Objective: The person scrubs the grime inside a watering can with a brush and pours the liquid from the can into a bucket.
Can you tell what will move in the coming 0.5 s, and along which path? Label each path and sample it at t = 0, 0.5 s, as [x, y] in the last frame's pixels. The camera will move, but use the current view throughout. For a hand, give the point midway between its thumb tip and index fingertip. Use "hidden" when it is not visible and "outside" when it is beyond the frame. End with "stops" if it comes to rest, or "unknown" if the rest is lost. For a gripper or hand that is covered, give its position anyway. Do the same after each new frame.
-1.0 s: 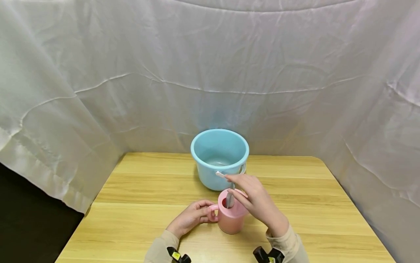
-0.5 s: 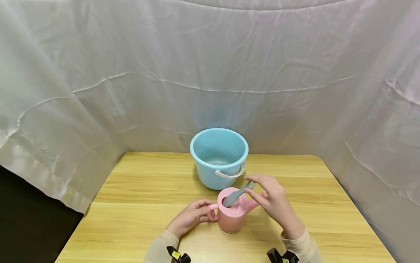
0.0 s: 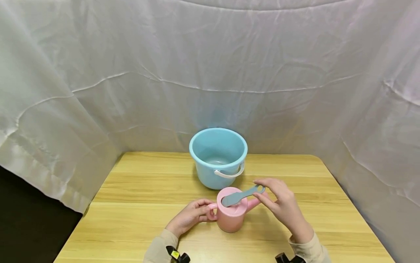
right hand: [256, 189] [240, 186]

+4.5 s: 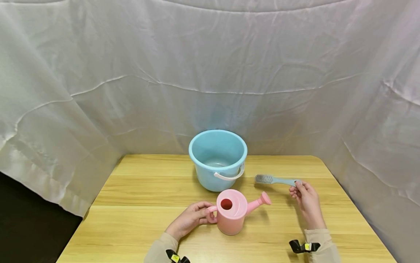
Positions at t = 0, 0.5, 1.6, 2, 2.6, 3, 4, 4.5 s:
blue-gray scrub brush: [277, 180] [279, 185] [279, 189] stops
right hand: [296, 181] [296, 185] [297, 195] [297, 196] [298, 194] [300, 185] [276, 166] unknown

